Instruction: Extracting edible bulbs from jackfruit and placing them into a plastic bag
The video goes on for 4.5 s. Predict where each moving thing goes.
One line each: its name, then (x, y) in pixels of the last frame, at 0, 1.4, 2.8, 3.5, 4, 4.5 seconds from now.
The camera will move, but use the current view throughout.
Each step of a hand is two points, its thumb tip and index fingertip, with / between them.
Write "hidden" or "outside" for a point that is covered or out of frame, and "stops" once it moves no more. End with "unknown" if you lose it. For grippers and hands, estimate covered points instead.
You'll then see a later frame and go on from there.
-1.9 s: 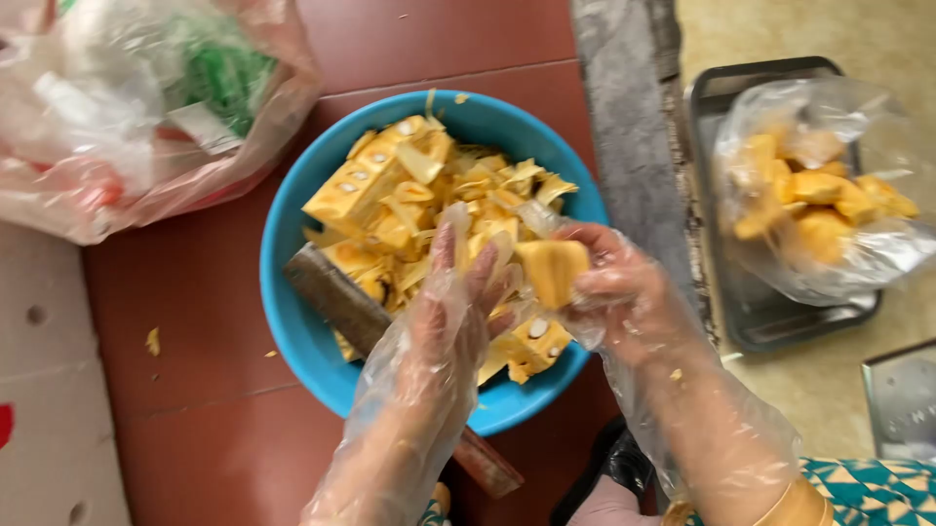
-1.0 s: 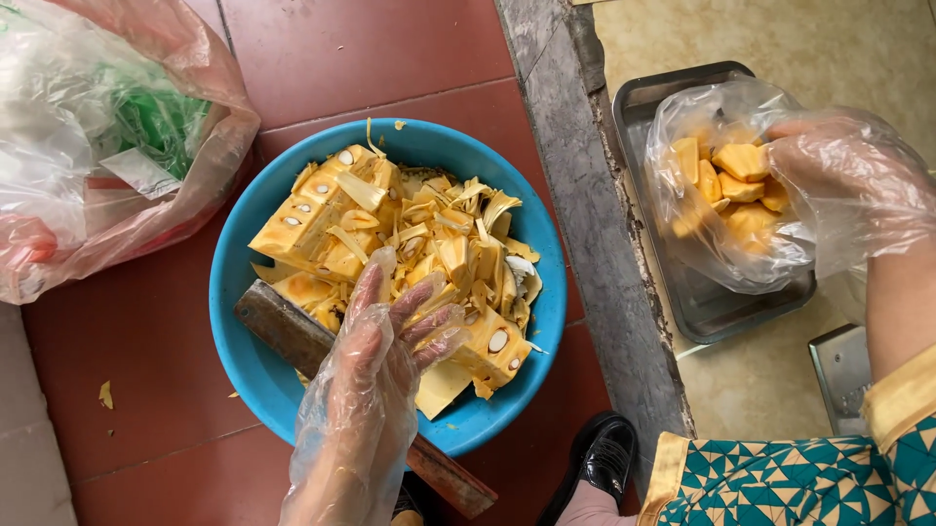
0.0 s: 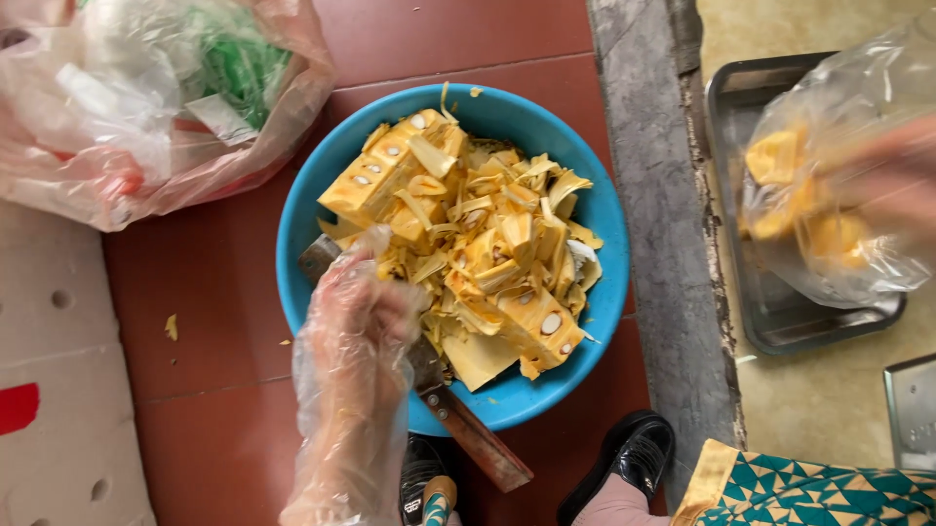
small jackfruit sliver: hidden (556, 315) (520, 315) (533, 312) hidden hidden
left hand: (363, 274)/(379, 246) (523, 329)/(525, 296) (503, 310)/(489, 311) (527, 316)/(511, 306) (414, 283)/(372, 223) (488, 296)/(471, 314)

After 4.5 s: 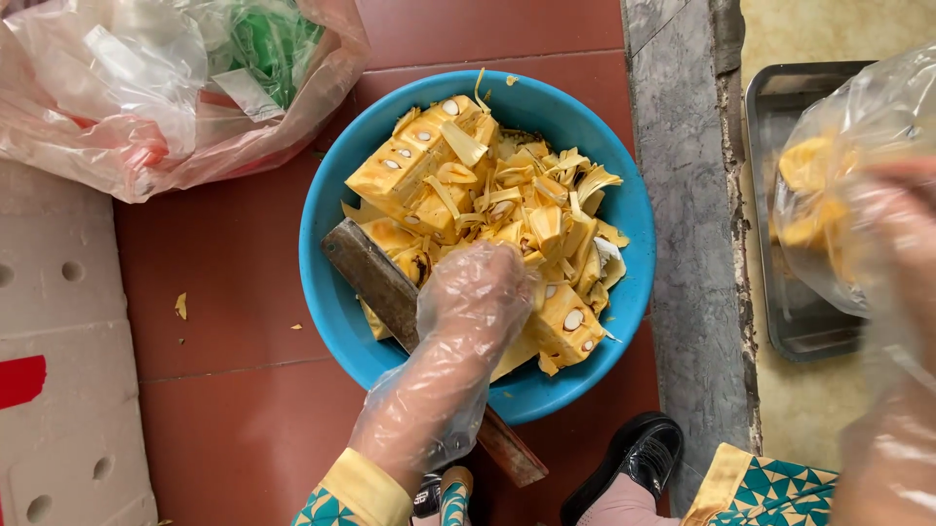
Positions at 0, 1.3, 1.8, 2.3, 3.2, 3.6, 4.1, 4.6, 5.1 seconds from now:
yellow jackfruit bulb with pale fibers: hidden (569, 257) (518, 287) (520, 300) (517, 326) (515, 316) (523, 311) (517, 304) (515, 312)
left hand: (510, 287)/(491, 305) (529, 256)/(507, 212) (503, 294)/(503, 238) (507, 292)/(517, 252) (522, 301)/(514, 297) (519, 338)/(502, 225) (532, 340)/(498, 225) (527, 335)/(491, 226) (532, 341)/(486, 221)
right hand: (868, 193)/(875, 171) (616, 260)/(602, 215) (560, 297)/(558, 277) (564, 300)/(556, 297) (558, 303)/(563, 313) (580, 291)/(580, 283) (573, 291)/(576, 296) (558, 310)/(556, 289) (590, 285)/(576, 286)

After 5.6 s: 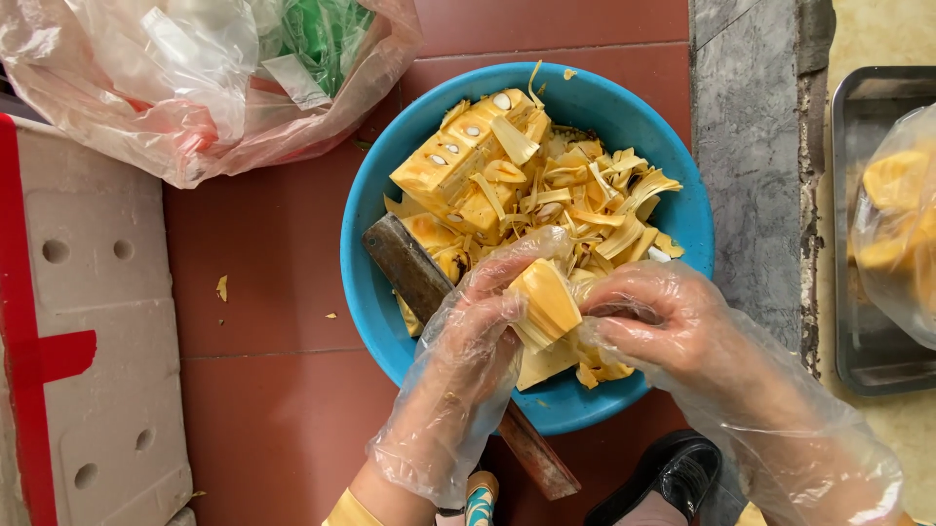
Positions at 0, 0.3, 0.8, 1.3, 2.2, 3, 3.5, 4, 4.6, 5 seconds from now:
yellow jackfruit bulb with pale fibers: (543, 302) (547, 303) (548, 306) (552, 310) (542, 347) (564, 334) (546, 321) (535, 314) (532, 325) (511, 302)
left hand: (513, 310)/(532, 266) (518, 314)/(535, 266) (524, 316)/(537, 269) (545, 314)/(549, 263) (520, 357)/(565, 244) (545, 376)/(567, 248) (531, 359)/(519, 209) (530, 343)/(508, 235) (509, 352)/(513, 225) (477, 320)/(493, 232)
right hand: (599, 336)/(583, 323) (596, 337)/(587, 332) (601, 332)/(590, 331) (595, 337)/(585, 331) (673, 272)/(667, 274) (606, 350)/(594, 330) (622, 332)/(610, 314) (583, 315)/(575, 286) (626, 308)/(611, 293) (636, 298)/(623, 214)

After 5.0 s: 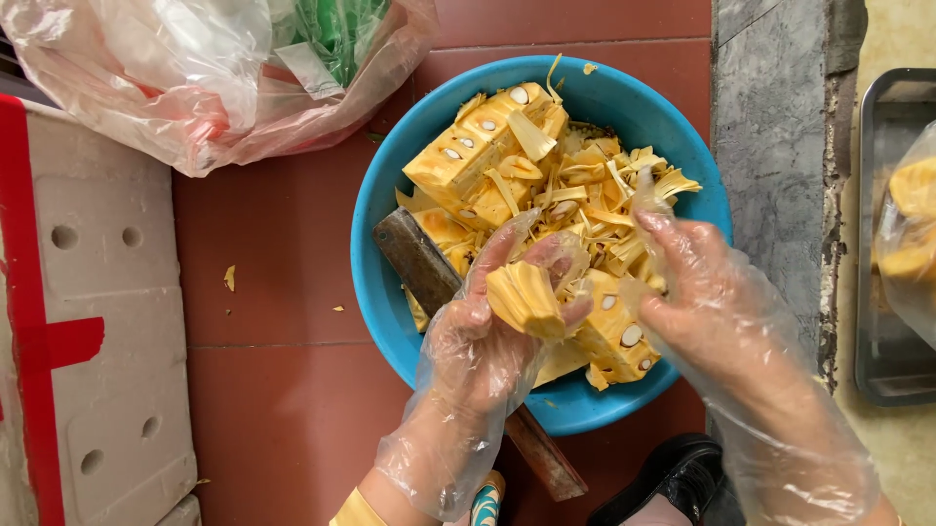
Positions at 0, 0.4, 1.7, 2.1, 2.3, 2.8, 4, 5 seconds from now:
yellow jackfruit bulb with pale fibers: (525, 300) (555, 287) (568, 297) (558, 295) (554, 307) (548, 280) (558, 307) (571, 305)
left hand: (490, 317)/(508, 228) (528, 315)/(539, 244) (548, 303)/(565, 274) (562, 313)/(565, 269) (540, 307)/(560, 262) (542, 315)/(551, 253) (535, 304)/(571, 256) (567, 328)/(574, 282)
right hand: (650, 298)/(639, 212) (553, 324)/(561, 270) (589, 324)/(591, 304) (591, 325)/(585, 311) (618, 307)/(609, 304) (621, 297)/(616, 304) (586, 313)/(584, 300) (606, 320)/(604, 303)

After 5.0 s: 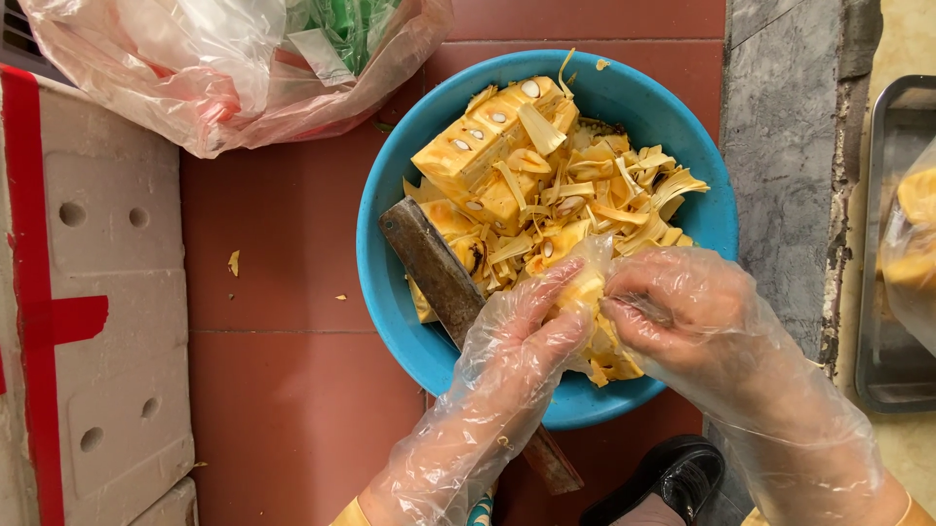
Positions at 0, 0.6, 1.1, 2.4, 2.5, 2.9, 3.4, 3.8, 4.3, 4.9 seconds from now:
yellow jackfruit bulb with pale fibers: (581, 297) (574, 298) (564, 320) (582, 357) (581, 357) (567, 342) (564, 322) (568, 319) (572, 327) (540, 310)
left hand: (577, 318)/(583, 274) (569, 324)/(595, 264) (536, 318)/(564, 221) (571, 349)/(598, 251) (570, 353)/(596, 246) (565, 389)/(549, 219) (573, 374)/(534, 217) (579, 364)/(528, 225) (585, 357)/(552, 245) (516, 287)/(551, 225)
right hand: (615, 312)/(614, 296) (628, 298)/(622, 288) (621, 295)/(631, 266) (627, 364)/(601, 338) (624, 357)/(600, 342) (646, 269)/(661, 232) (615, 353)/(620, 338) (623, 355)/(618, 336) (624, 347)/(619, 341) (627, 279)/(635, 277)

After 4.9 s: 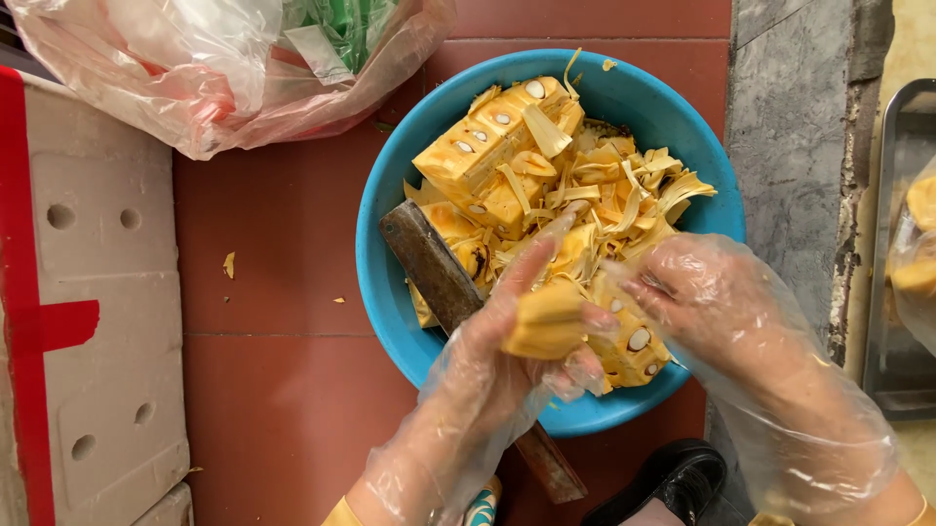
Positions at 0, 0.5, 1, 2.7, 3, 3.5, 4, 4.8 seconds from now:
yellow jackfruit bulb with pale fibers: (547, 321) (540, 310) (596, 321) outside stops
jackfruit chunk with cut seeds: (632, 342) (632, 342) (632, 342) (632, 342) (632, 342) (641, 362) (610, 386) (680, 408)
left hand: (524, 299)/(558, 232) (511, 290)/(532, 239) (544, 308)/(563, 238) (634, 337)/(565, 178) (868, 416)/(625, 176) (543, 287)/(442, 231) (497, 285)/(424, 242) (596, 271)/(567, 264)
right hand: (633, 287)/(641, 285) (632, 336)/(671, 189) (620, 375)/(606, 263) outside (886, 426)/(792, 279) (625, 402)/(643, 300) (603, 440)/(634, 343) (671, 335)/(687, 239)

